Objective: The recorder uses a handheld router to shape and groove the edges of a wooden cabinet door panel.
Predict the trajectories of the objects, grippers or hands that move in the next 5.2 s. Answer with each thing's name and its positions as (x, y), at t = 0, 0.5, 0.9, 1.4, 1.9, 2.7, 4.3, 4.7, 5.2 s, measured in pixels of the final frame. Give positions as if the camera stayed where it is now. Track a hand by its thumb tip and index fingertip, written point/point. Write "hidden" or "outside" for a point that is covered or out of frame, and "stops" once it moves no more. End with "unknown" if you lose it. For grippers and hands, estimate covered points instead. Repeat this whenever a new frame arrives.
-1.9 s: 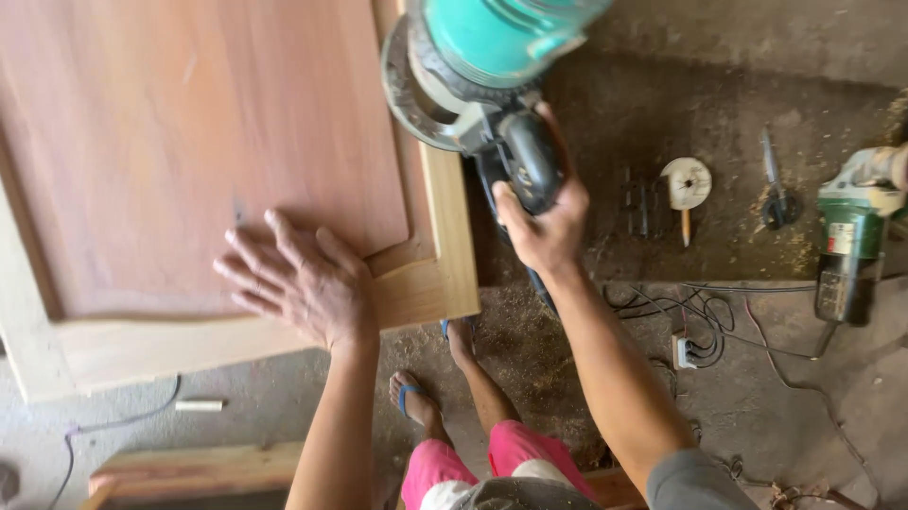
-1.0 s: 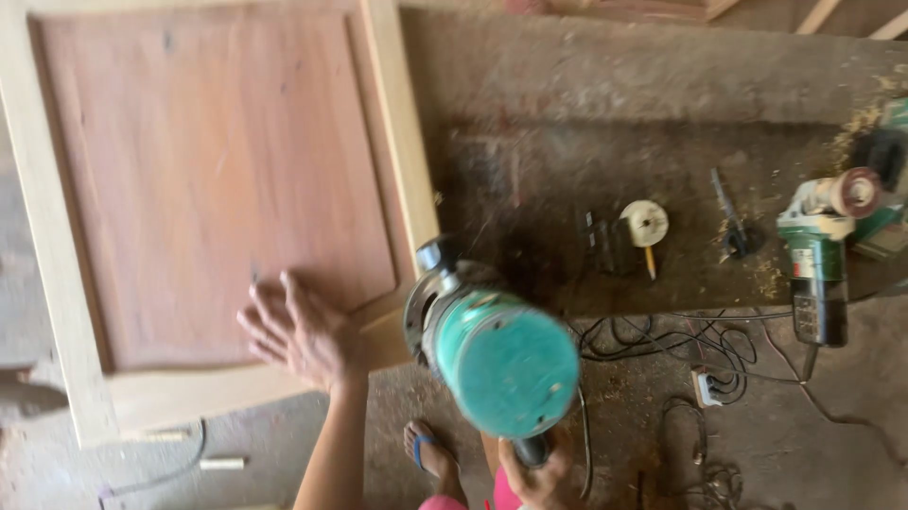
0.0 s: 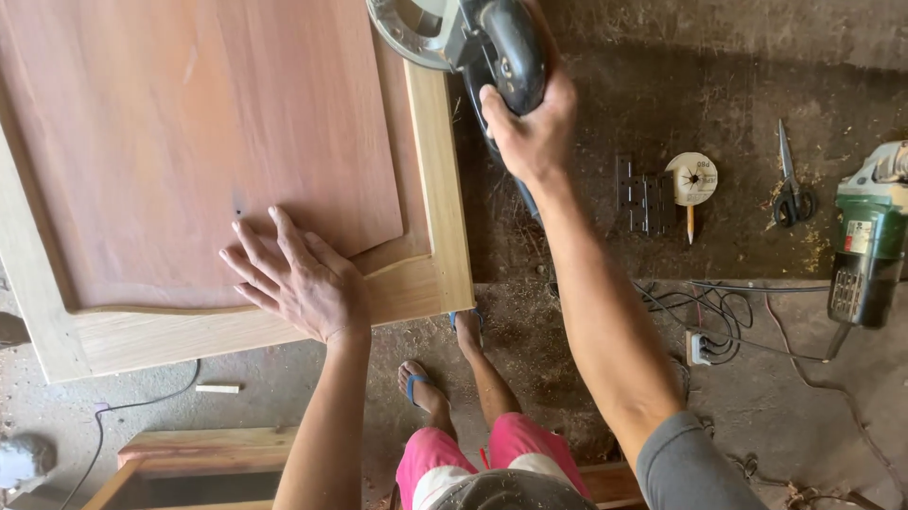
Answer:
teal handheld router: (468, 35) (513, 171) (424, 333) (457, 325) (449, 314) (486, 182) hidden outside outside
left hand: (307, 233)/(278, 206) (295, 229)/(267, 201) (403, 146)/(393, 127) (449, 116)/(444, 115) (434, 84)/(408, 94) (393, 207)/(346, 173) (370, 203)/(339, 168) (373, 204)/(343, 170) (377, 208)/(345, 173)
right hand: (491, 93)/(523, 19) (502, 310)/(524, 272) (476, 436)/(490, 405) (505, 431)/(530, 374) (507, 424)/(522, 363) (526, 291)/(550, 241) unknown

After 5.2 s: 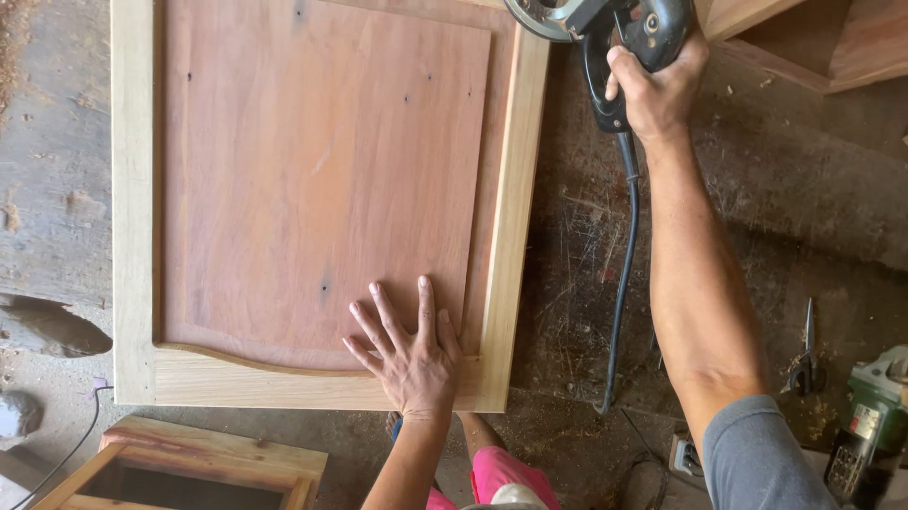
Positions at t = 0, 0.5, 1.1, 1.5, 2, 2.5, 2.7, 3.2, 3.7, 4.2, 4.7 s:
teal handheld router: (603, 20) outside outside outside outside outside outside outside outside outside outside
left hand: (442, 314)/(421, 278) (444, 313)/(424, 275) (441, 310)/(416, 273) (438, 305)/(410, 267) (435, 303)/(407, 266) (440, 300)/(409, 265) (440, 300)/(408, 265) (444, 300)/(410, 265) (443, 300)/(408, 266) (450, 304)/(415, 271) (458, 309)/(421, 275)
right hand: (616, 49)/(633, 18) (581, 45)/(600, 5) (469, 9)/outside outside outside outside outside outside outside outside outside

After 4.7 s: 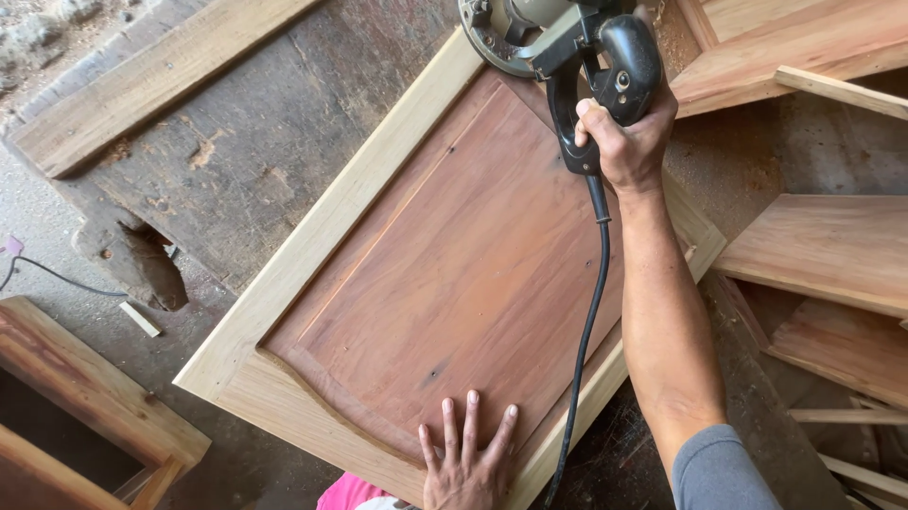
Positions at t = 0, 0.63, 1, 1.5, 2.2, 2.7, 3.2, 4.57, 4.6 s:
teal handheld router: (556, 28) (631, 76) (732, 149) (807, 262) (809, 285) (812, 295) (814, 293) (830, 239) (845, 257)
left hand: (513, 450)/(510, 408) (515, 449)/(516, 408) (525, 446)/(530, 405) (533, 446)/(537, 408) (533, 448)/(537, 412) (531, 445)/(535, 410) (529, 444)/(533, 407) (505, 436)/(514, 401) (503, 436)/(512, 400)
right hand: (587, 103)/(605, 53) (646, 155)/(669, 101) (726, 239)/(779, 180) (786, 333)/(846, 289) (802, 368)/(857, 327) (802, 371)/(864, 336) (801, 370)/(863, 332) (733, 313)/(775, 292) (741, 329)/(784, 311)

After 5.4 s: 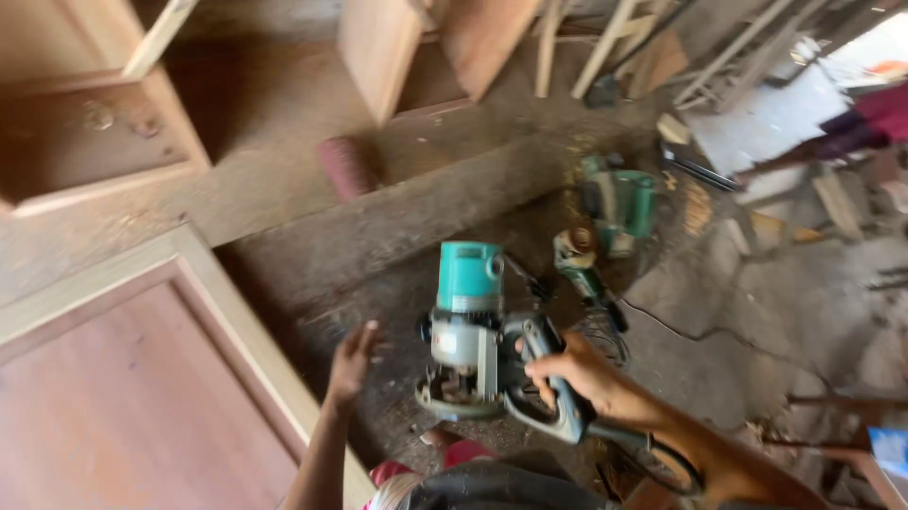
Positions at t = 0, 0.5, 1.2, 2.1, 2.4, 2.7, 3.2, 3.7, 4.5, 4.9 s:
teal handheld router: (471, 333) (619, 347) (783, 299) (818, 296) (834, 295) (853, 294) hidden hidden hidden hidden
piece of sandpaper: hidden (719, 197) (738, 241) (700, 223) (781, 305) (731, 494) (378, 346) (312, 267) (326, 335) (285, 295)
left hand: (364, 330)/(375, 326) (488, 320)/(495, 340) (692, 261)/(670, 271) (673, 240)/(660, 235) (723, 310)/(708, 317) (643, 470)/(634, 470) (302, 472)/(254, 486) (268, 405)/(203, 416) (263, 417)/(202, 427) (256, 430)/(210, 430)
right hand: (528, 368)/(517, 347) (617, 430)/(599, 417) (744, 365)/(726, 365) unknown

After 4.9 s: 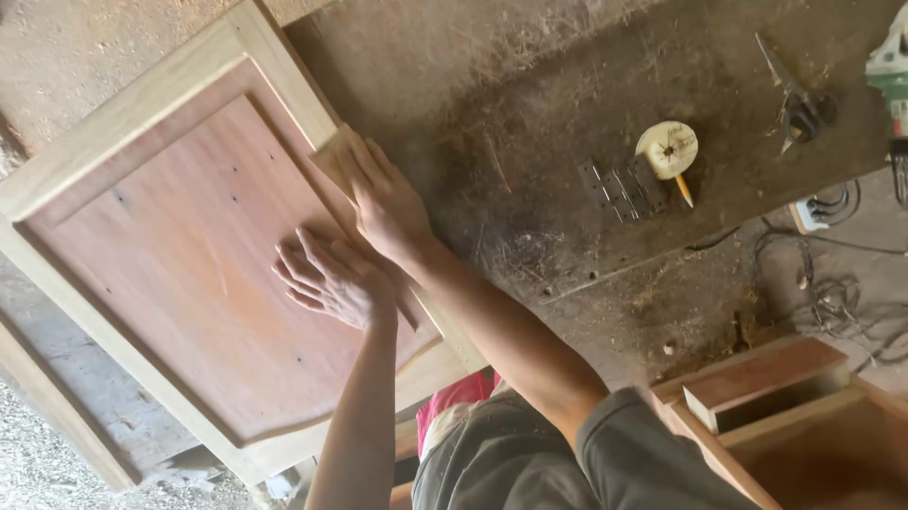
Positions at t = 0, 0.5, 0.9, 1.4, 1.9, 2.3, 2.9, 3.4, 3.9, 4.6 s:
piece of sandpaper: (338, 159) (415, 270) (381, 223) (305, 77) (304, 113) (288, 50) (364, 178) (406, 259) (463, 365) (474, 378)
left hand: (336, 241)/(297, 231) (332, 238)/(290, 231) (336, 243)/(291, 238) (358, 254)/(311, 246) (356, 254)/(312, 245) (355, 249)/(311, 240) (348, 244)/(306, 236) (335, 247)/(292, 241) (329, 257)/(294, 247) (332, 261)/(294, 250)
right hand: (366, 200)/(350, 159) (427, 288)/(416, 254) (398, 247)/(382, 206) (301, 64)/(274, 14) (294, 59)/(267, 17) (318, 101)/(294, 60) (380, 211)/(358, 165) (425, 287)/(412, 252) (479, 379)/(461, 353) (483, 394)/(468, 375)

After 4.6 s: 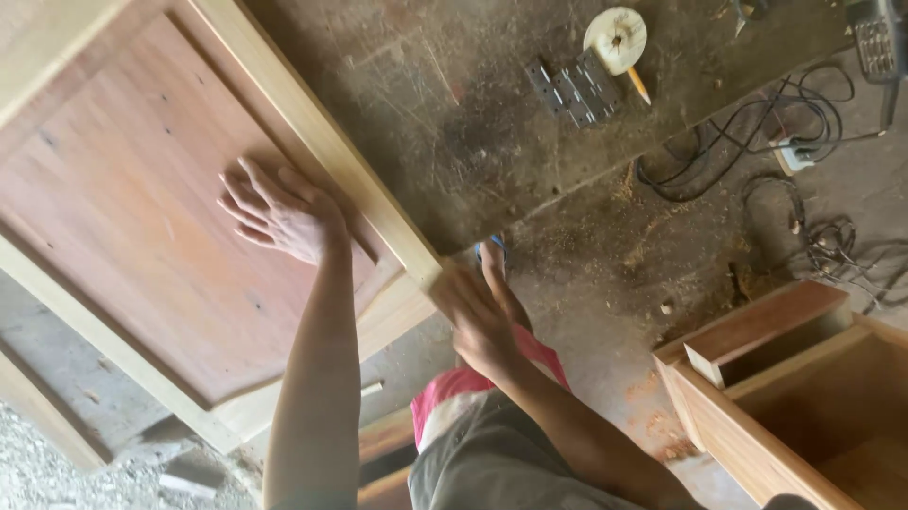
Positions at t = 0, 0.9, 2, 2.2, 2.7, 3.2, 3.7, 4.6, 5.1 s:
wooden cabinet door panel: (163, 205) (163, 205) (163, 205) (163, 205) (163, 205) (163, 205) (163, 205) (229, 181) (315, 235)
piece of sandpaper: (447, 290) (344, 155) (395, 233) (330, 150) (333, 128) (406, 211) (488, 336) (537, 254) (517, 174)
left hand: (280, 168)/(240, 161) (276, 173)/(235, 165) (269, 166)/(230, 160) (272, 171)/(232, 165) (272, 162)/(229, 156) (272, 166)/(230, 159) (279, 171)/(236, 164) (273, 346)/(281, 378) (453, 331)/(431, 335)
right hand: (460, 312)/(439, 284) (363, 192)/(341, 156) (397, 236)/(379, 204) (348, 179)/(333, 141) (363, 173)/(336, 131) (402, 211)/(371, 174) (486, 356)/(471, 332) (521, 264)/(522, 241) (505, 184)/(509, 151)

